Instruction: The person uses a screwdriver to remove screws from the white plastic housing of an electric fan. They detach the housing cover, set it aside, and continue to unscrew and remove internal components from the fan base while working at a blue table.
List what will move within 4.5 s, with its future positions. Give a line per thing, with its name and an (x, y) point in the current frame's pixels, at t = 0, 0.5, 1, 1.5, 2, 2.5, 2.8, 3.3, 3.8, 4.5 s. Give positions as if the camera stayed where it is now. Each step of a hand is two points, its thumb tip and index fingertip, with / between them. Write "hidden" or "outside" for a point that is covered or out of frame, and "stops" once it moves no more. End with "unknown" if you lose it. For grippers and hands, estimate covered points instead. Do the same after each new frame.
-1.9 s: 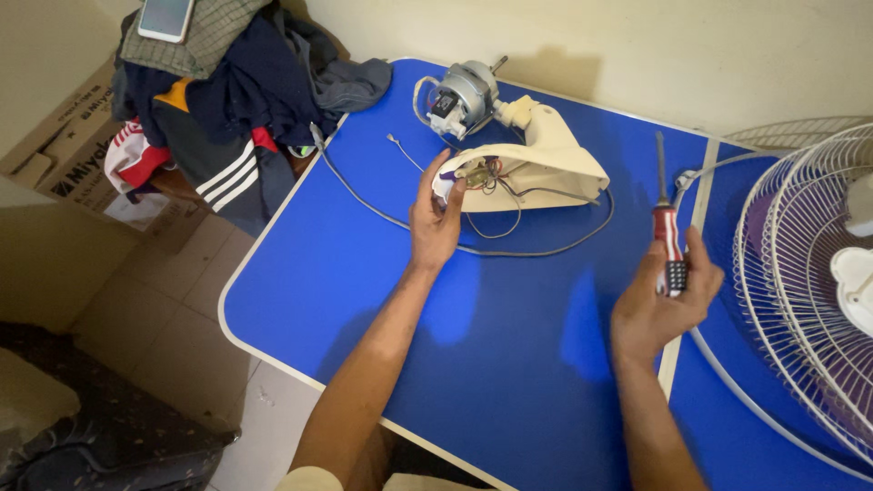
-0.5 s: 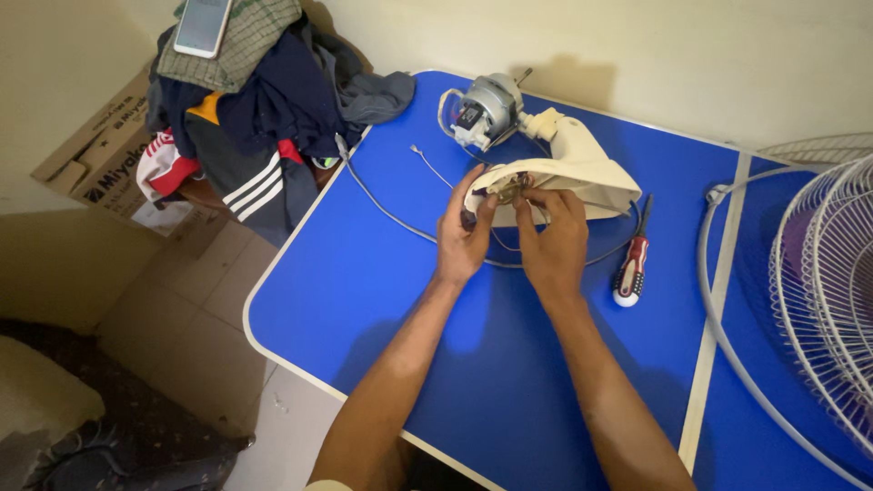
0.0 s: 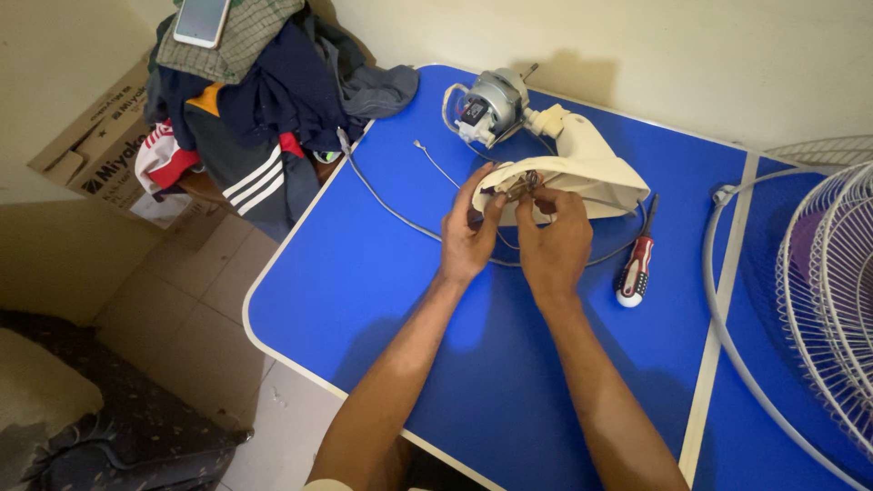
small wired fan switch: (522, 185) (522, 189) (519, 191) (521, 191) (521, 191) (526, 188) (526, 186) (529, 225) (533, 216) (530, 208)
right hand: (524, 196)/(537, 193) (537, 195)/(538, 193) (532, 213)/(539, 205) (535, 294)/(534, 285) (528, 235)/(532, 223) (518, 202)/(523, 195) (522, 210)/(527, 202) (529, 252)/(533, 239) (530, 237)/(533, 228) (533, 222)/(526, 218)

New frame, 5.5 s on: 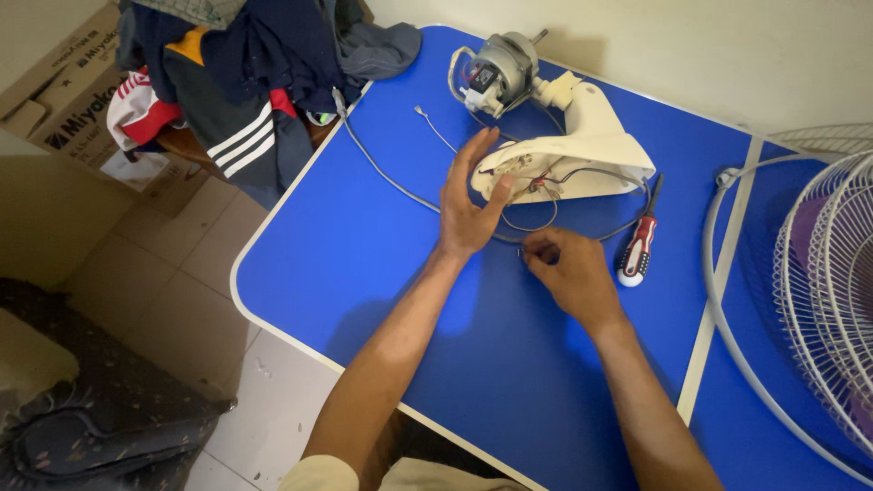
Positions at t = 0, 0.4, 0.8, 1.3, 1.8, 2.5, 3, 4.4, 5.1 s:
screwdriver with stars-and-stripes handle: (644, 233) (644, 232) (669, 234) (618, 225) (581, 228) (580, 225) (585, 219) (592, 213) (593, 212)
left hand: (507, 177)/(484, 131) (493, 168)/(496, 144) (481, 172)/(465, 143) (481, 166)/(489, 150) stops
right hand: (527, 256)/(527, 241) (597, 242)/(652, 231) (655, 247)/(675, 236) (611, 244)/(634, 230) (580, 248)/(597, 232) (580, 244)/(594, 227) (603, 232)/(592, 235) (624, 221)/(630, 221) (629, 228)/(650, 212)

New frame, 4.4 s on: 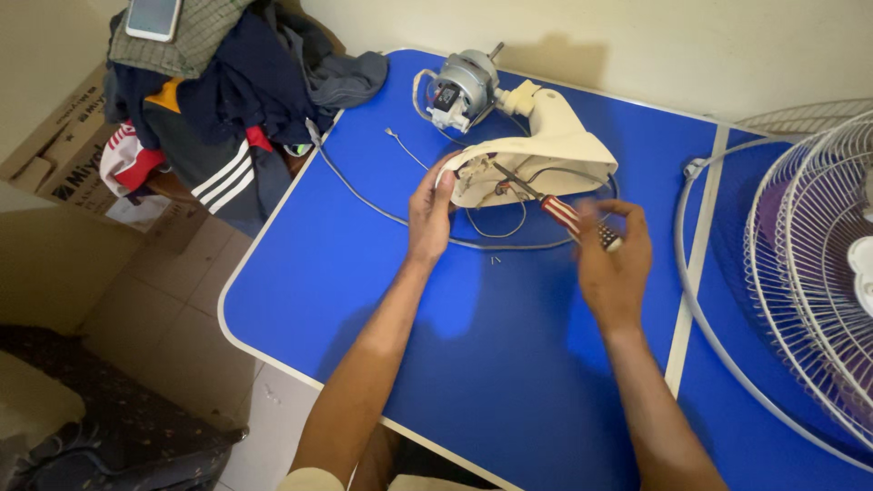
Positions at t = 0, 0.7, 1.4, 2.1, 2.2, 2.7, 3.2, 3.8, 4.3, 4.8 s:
screwdriver with stars-and-stripes handle: (552, 206) (552, 205) (549, 213) (542, 217) (539, 218) (541, 219) stops
right hand: (585, 211)/(593, 211) (590, 217)/(609, 200) (568, 238)/(610, 216) (555, 239)/(590, 219) (556, 245)/(599, 220) (575, 241)/(582, 225) (558, 242)/(594, 220) (566, 241)/(581, 222) (560, 241)/(590, 220) (555, 250)/(569, 236)

